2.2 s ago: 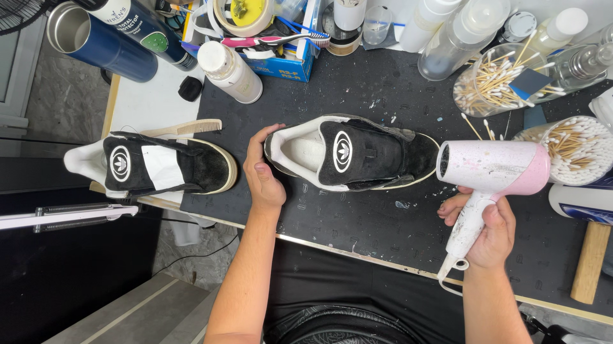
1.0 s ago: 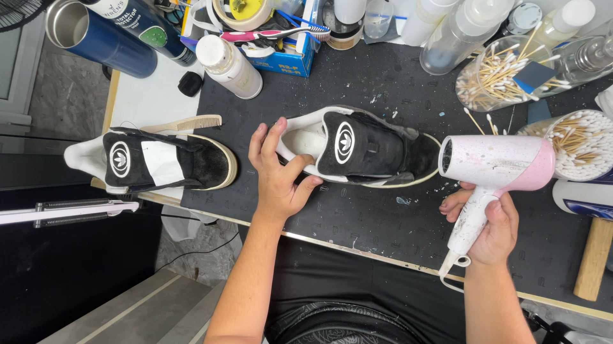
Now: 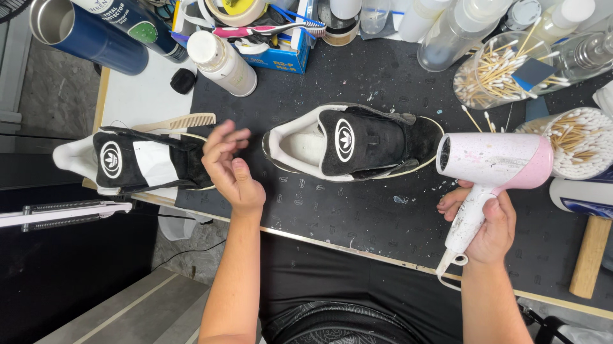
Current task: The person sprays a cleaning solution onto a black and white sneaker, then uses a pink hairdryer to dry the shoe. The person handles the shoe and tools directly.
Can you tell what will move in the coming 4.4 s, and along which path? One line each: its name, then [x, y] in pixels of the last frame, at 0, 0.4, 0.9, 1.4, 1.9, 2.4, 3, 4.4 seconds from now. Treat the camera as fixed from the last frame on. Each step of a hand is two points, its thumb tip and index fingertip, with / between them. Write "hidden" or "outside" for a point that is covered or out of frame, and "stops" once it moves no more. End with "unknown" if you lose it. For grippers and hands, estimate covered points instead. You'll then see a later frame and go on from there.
black and white sneaker: [352, 142] [352, 142] [352, 142] [356, 142] [353, 149] [351, 150] [352, 159] [359, 152]
left hand: [245, 158]/[243, 143] [251, 143]/[256, 136] [283, 161]/[281, 153] [380, 171]/[371, 122] [372, 184]/[361, 136] [375, 174]/[370, 142] [342, 142]/[325, 109] [259, 168]/[272, 137]
right hand: [496, 201]/[464, 186] [498, 201]/[467, 187] [495, 200]/[466, 187] [494, 198]/[464, 182] [494, 199]/[463, 182] [491, 199]/[461, 183] [490, 201]/[460, 186] [481, 203]/[461, 185]

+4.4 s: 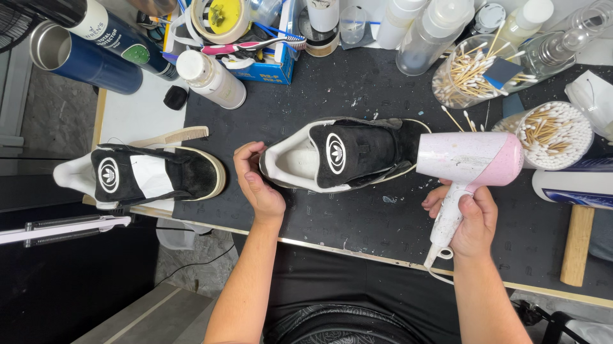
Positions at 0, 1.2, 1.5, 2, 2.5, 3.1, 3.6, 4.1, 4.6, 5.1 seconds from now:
black and white sneaker: [345, 154] [350, 148] stops
pink and white hairdryer: [467, 165] [475, 165] [473, 163] [473, 165] [470, 162] [470, 158] [480, 164] [483, 174] [459, 171] [423, 172]
left hand: [249, 175]/[261, 144] [323, 173]/[300, 152] [319, 179]/[299, 161] [279, 155]/[281, 150] [294, 163]/[298, 161] [319, 163]/[321, 150] [276, 159]/[263, 136] [262, 161]/[268, 124] stops
right hand: [467, 197]/[448, 180] [479, 195]/[453, 182] [478, 194]/[451, 179] [479, 196]/[450, 180] [480, 193]/[449, 179] [480, 189]/[450, 177] [488, 196]/[457, 180] [472, 203]/[461, 188] [445, 205]/[444, 189] [426, 206]/[410, 189]

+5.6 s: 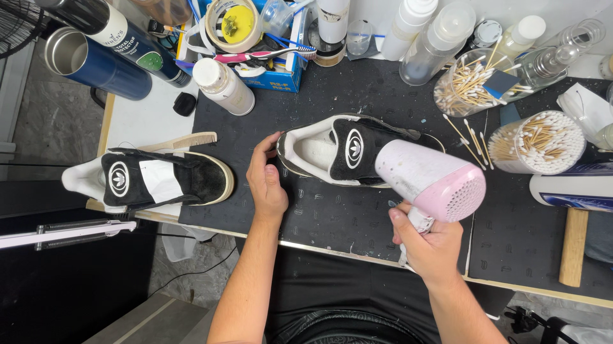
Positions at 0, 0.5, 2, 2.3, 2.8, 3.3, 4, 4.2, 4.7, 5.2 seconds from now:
pink and white hairdryer: [428, 183] [425, 184] [480, 166] [480, 166] [481, 166] [480, 166] [479, 166] [480, 167] [486, 164] [491, 161]
left hand: [269, 165]/[277, 134] [269, 164]/[277, 135] [273, 162]/[276, 134] [275, 161]/[275, 135] [279, 158]/[276, 133] [280, 159]/[277, 135] [280, 160]/[276, 135] [280, 160]/[273, 135] [339, 174]/[334, 161] [391, 173]/[401, 128]
right hand: [394, 215]/[397, 210] [396, 217]/[398, 210] [470, 199]/[458, 189] [470, 197]/[460, 191] [471, 198]/[460, 189] [470, 199]/[459, 190] [468, 199]/[458, 190] [469, 200]/[458, 190] [476, 199]/[463, 189] [478, 194]/[467, 185]

